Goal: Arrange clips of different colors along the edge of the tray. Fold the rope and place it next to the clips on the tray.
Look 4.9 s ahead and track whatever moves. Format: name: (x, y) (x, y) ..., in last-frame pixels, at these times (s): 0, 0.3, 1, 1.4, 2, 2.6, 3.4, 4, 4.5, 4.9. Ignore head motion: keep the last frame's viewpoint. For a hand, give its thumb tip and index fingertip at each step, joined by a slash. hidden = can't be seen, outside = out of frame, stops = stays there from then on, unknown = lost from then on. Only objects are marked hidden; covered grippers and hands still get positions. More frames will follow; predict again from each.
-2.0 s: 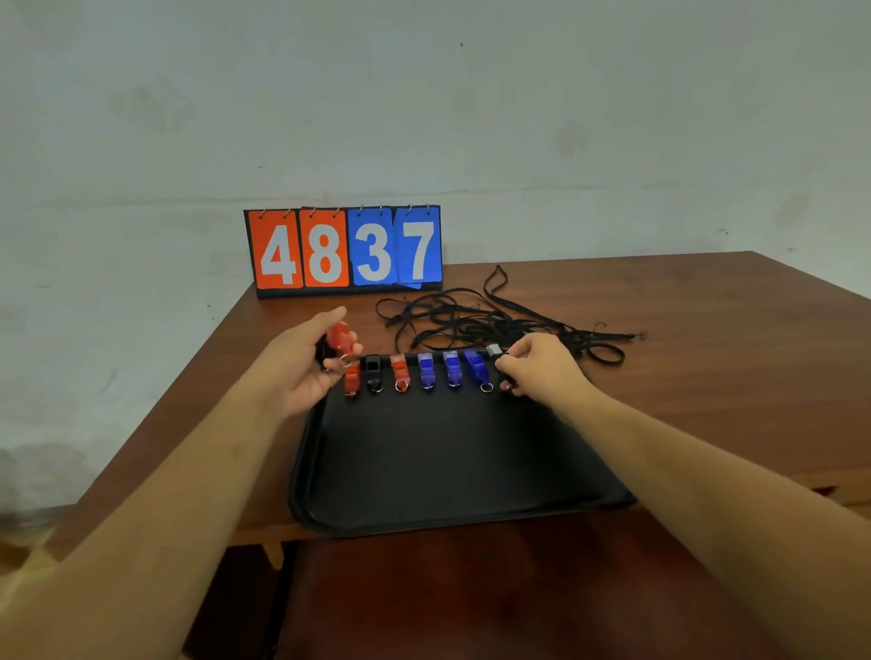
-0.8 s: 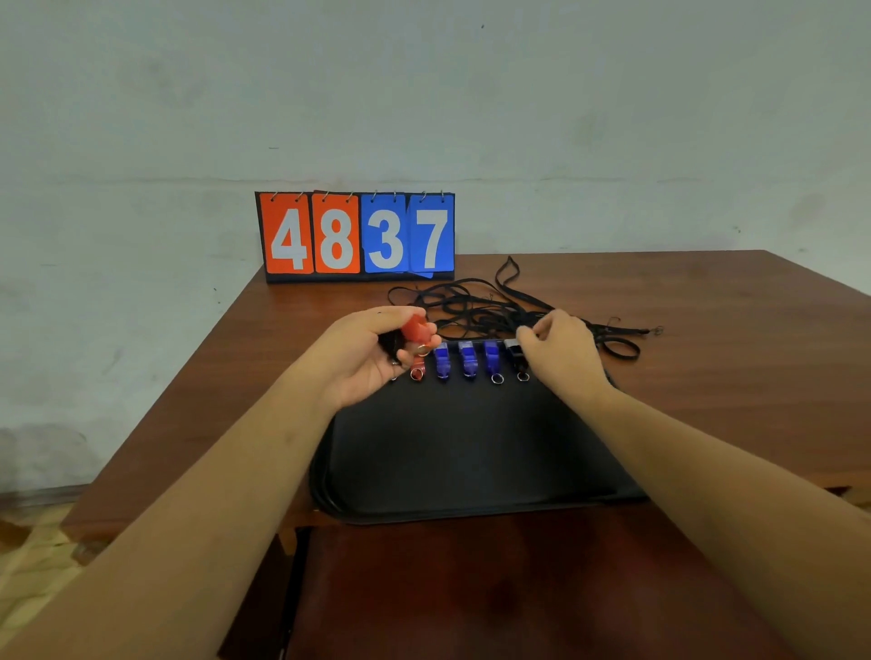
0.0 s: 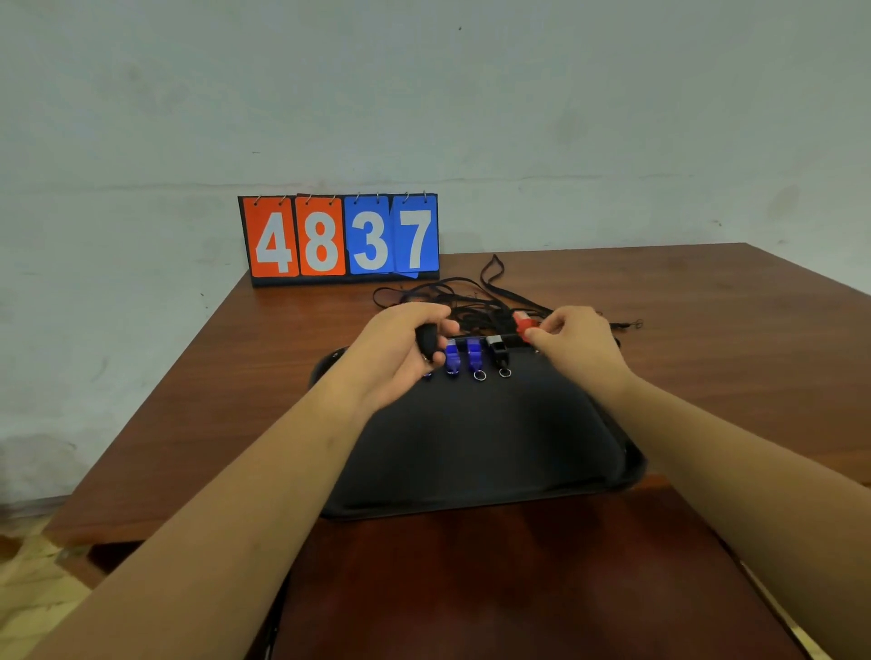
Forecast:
red whistle: (527, 325) (525, 342) (525, 347) stops
black whistle: (427, 339) (433, 332) (485, 330) (546, 322) (542, 342) (539, 343) (543, 353) stops
black lanyard rope: hidden hidden hidden hidden hidden hidden hidden (432, 297) (468, 230) (475, 219)
left hand: (446, 314)/(451, 313) (442, 316)/(450, 316) (486, 327)/(488, 309) (442, 308)/(442, 299) (321, 354)/(319, 351) (319, 363)/(315, 352) (406, 310)/(403, 306) (415, 293)/(415, 296) (453, 199)/(454, 183) (464, 171)/(468, 165)
right hand: (525, 331)/(532, 341) (526, 347)/(540, 357) (491, 351)/(493, 348) (545, 329)/(551, 337) (541, 346)/(553, 365) (536, 345)/(551, 361) (469, 297)/(479, 304) (474, 304)/(475, 308) (439, 252)/(445, 229) (446, 233)/(434, 221)

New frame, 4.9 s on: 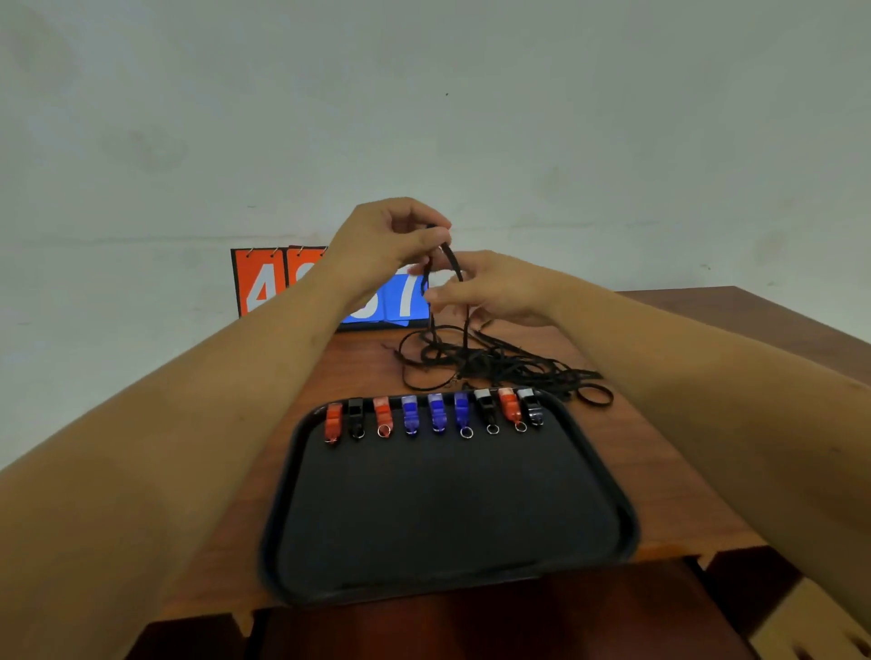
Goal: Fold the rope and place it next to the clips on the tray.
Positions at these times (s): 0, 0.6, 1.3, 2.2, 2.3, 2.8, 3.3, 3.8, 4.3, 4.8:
black lanyard rope: (456, 279) (476, 258) (522, 300) (543, 291) (558, 283) (560, 279) (555, 276) (581, 278) (532, 291) (510, 376)
left hand: (442, 234)/(447, 228) (477, 304)/(481, 314) (415, 289)/(413, 294) (426, 292)/(423, 316) (403, 293)/(402, 313) (491, 265)/(474, 276) (497, 301)/(500, 328) (498, 277)/(483, 281) (542, 383)/(544, 358) (420, 357)/(432, 387)
right hand: (427, 293)/(416, 279) (513, 202)/(504, 215) (608, 303)/(599, 298) (619, 284)/(607, 300) (639, 285)/(624, 300) (603, 257)/(598, 280) (653, 235)/(652, 255) (616, 254)/(616, 277) (572, 253)/(578, 279) (572, 394)/(566, 408)

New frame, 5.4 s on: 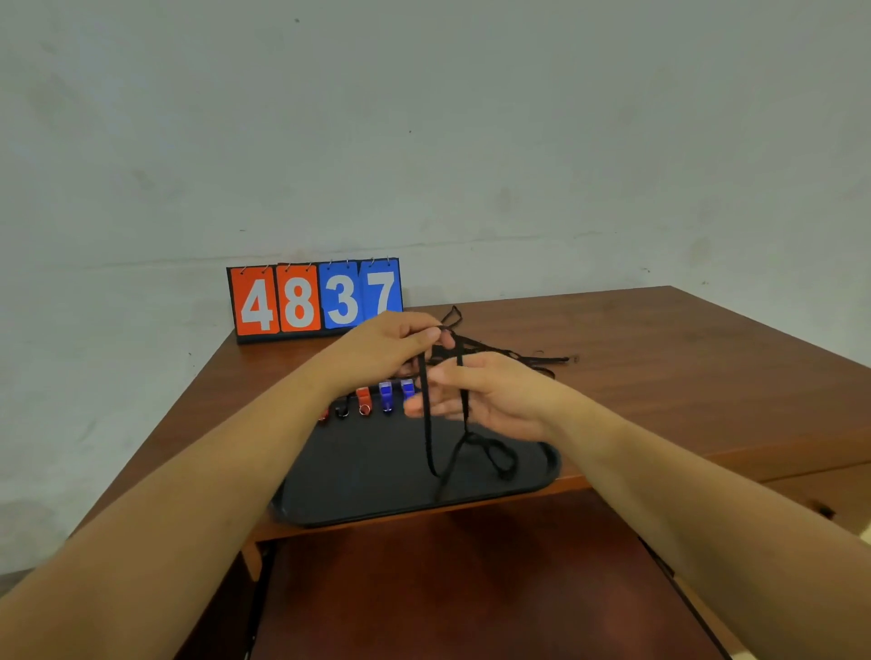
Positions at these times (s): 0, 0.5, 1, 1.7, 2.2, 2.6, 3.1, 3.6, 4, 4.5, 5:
black lanyard rope: (449, 429) (439, 389) (424, 406) (424, 409) (424, 420) stops
black lanyard rope: (389, 367) (389, 367) (389, 367) (389, 367) (389, 367) (389, 367) (393, 366) (394, 357) (419, 290) (437, 311) (425, 376)
left hand: (439, 326)/(452, 346) (349, 378)/(364, 395) (315, 407)/(311, 415) (301, 423)/(306, 424) (305, 430)/(301, 432) (309, 392)/(305, 390) (361, 361)/(370, 358) (368, 341)/(366, 342) (367, 272)/(369, 275) (385, 272)/(395, 274) (332, 376)/(352, 379)
right hand: (429, 376)/(412, 385) (467, 385)/(464, 399) (501, 385)/(498, 389) (525, 384)/(522, 387) (528, 389)/(523, 391) (528, 366)/(519, 372) (433, 360)/(429, 359) (416, 367)/(418, 370) (445, 287)/(445, 292) (410, 302)/(407, 316) (453, 368)/(450, 376)

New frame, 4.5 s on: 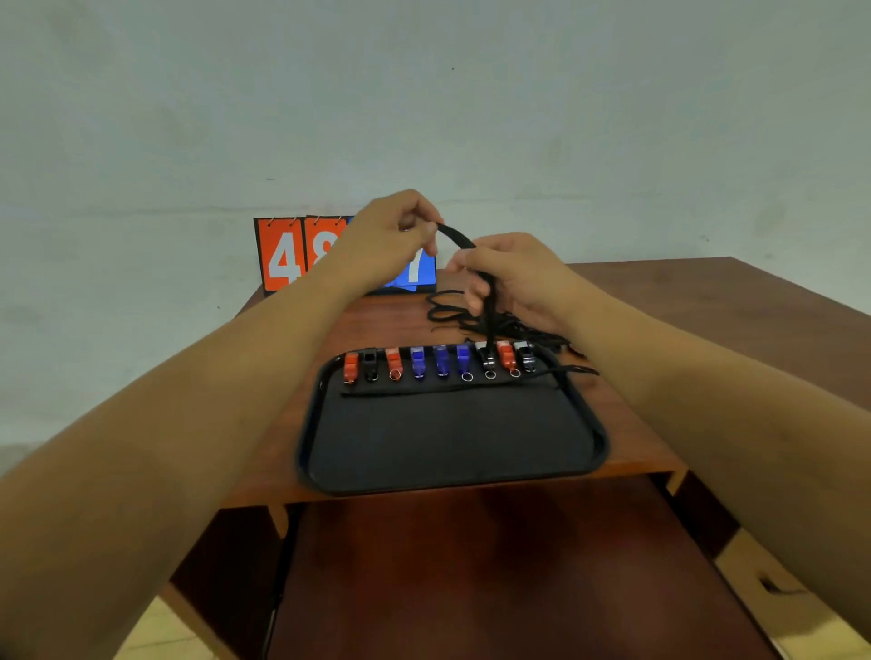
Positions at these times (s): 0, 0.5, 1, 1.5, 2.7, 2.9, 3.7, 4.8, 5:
black lanyard rope: (483, 272) (464, 344) (464, 384) (461, 396) (479, 394) stops
black lanyard rope: hidden hidden hidden hidden (548, 326) (555, 288) (527, 224) (567, 291) (559, 296)
black lanyard rope: hidden hidden hidden hidden (587, 313) (604, 280) (636, 256) (710, 313) (714, 326)
left hand: (428, 224)/(439, 227) (364, 339)/(385, 343) (340, 382)/(351, 379) (346, 403)/(345, 403) (541, 320)/(537, 316) (563, 304)/(548, 265) (537, 218)/(537, 221) (620, 250)/(620, 247) (617, 240)/(617, 239)
right hand: (455, 260)/(449, 276) (497, 338)/(493, 346) (561, 370)/(553, 371) (569, 376)/(565, 378) (589, 323)/(588, 328) (578, 281)/(572, 288) (628, 275)/(612, 277) (638, 312)/(633, 327) (654, 320)/(648, 327)

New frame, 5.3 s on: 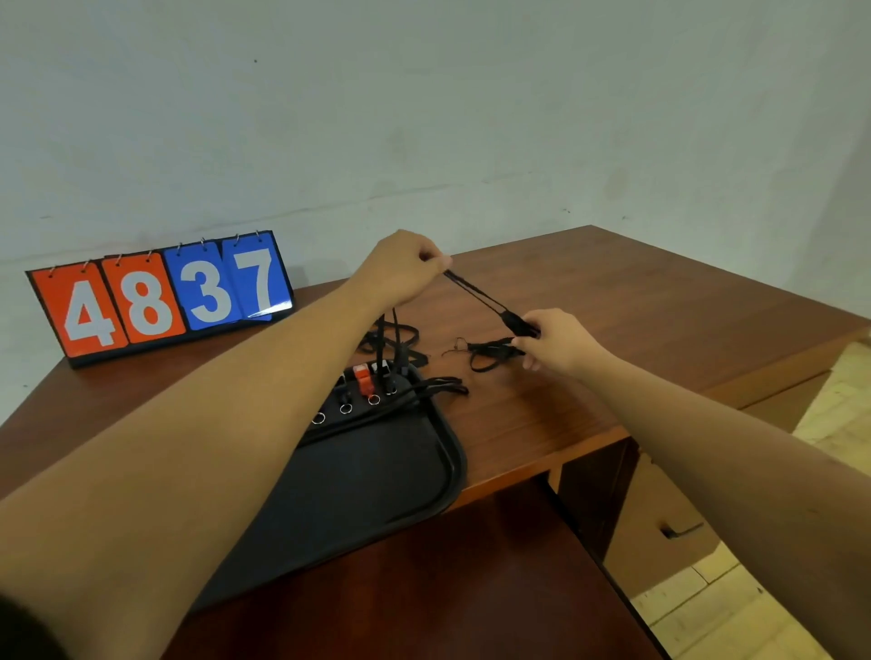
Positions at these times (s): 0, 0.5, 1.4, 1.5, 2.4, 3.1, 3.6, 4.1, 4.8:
black lanyard rope: (392, 316) (363, 327) (330, 309) (333, 308) (138, 453) (7, 572) (27, 578) outside (206, 526)
black lanyard rope: (504, 343) (501, 342) (493, 406) stops
black lanyard rope: (493, 354) (491, 361) (540, 370) stops
left hand: (448, 254)/(447, 262) (384, 219)/(384, 249) (391, 208)/(398, 226) (406, 215)/(413, 232) (288, 349)/(292, 370) (203, 432)/(221, 444) (101, 396)/(124, 413) (159, 416)/(169, 437) (152, 509)/(161, 499)
right hand: (516, 337)/(514, 332) (508, 329)/(508, 342) (537, 313)/(528, 293) (487, 281)/(473, 259) (358, 406)/(350, 372) (304, 410)/(319, 426) (372, 446)/(387, 451) (278, 434)/(295, 444) (412, 413)/(410, 414)

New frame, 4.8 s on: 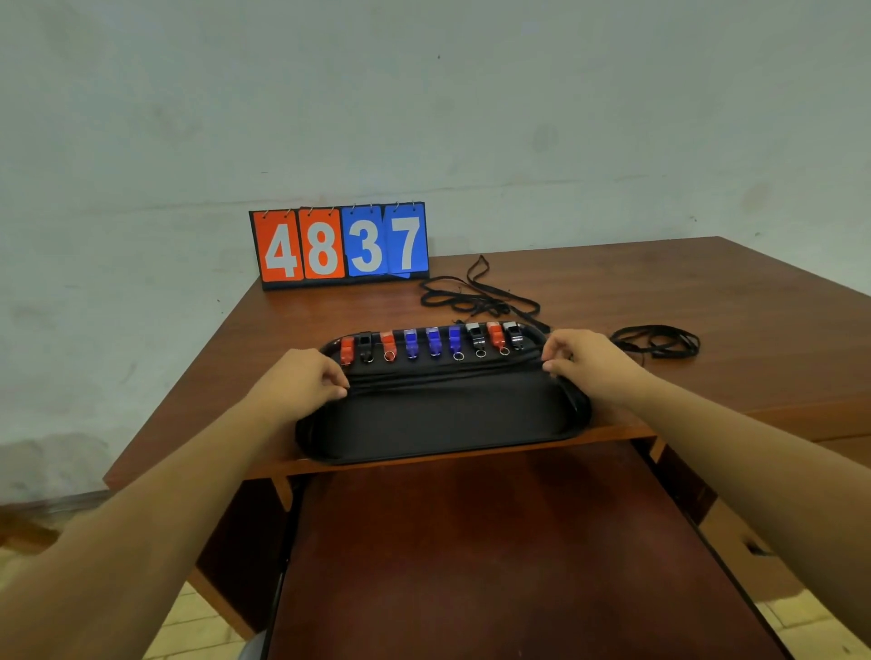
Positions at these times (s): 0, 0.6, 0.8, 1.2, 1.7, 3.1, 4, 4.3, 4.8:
black lanyard rope: (651, 342) (651, 342) (651, 342) (651, 342) (697, 337) (578, 299) (463, 392) (451, 390) (450, 383)
left hand: (344, 391)/(349, 386) (346, 386)/(342, 370) (403, 371)/(398, 360) (530, 376)/(530, 353) (538, 372)/(538, 360) (486, 283)/(495, 293) (350, 395)/(345, 400) (339, 398)/(339, 398) (335, 384)/(338, 384)
right hand: (544, 363)/(543, 363) (547, 363)/(539, 357) (601, 345)/(585, 339) (629, 367)/(621, 358) (639, 361)/(634, 356) (613, 318)/(604, 319) (559, 368)/(563, 375) (553, 374)/(557, 378) (548, 368)/(545, 365)

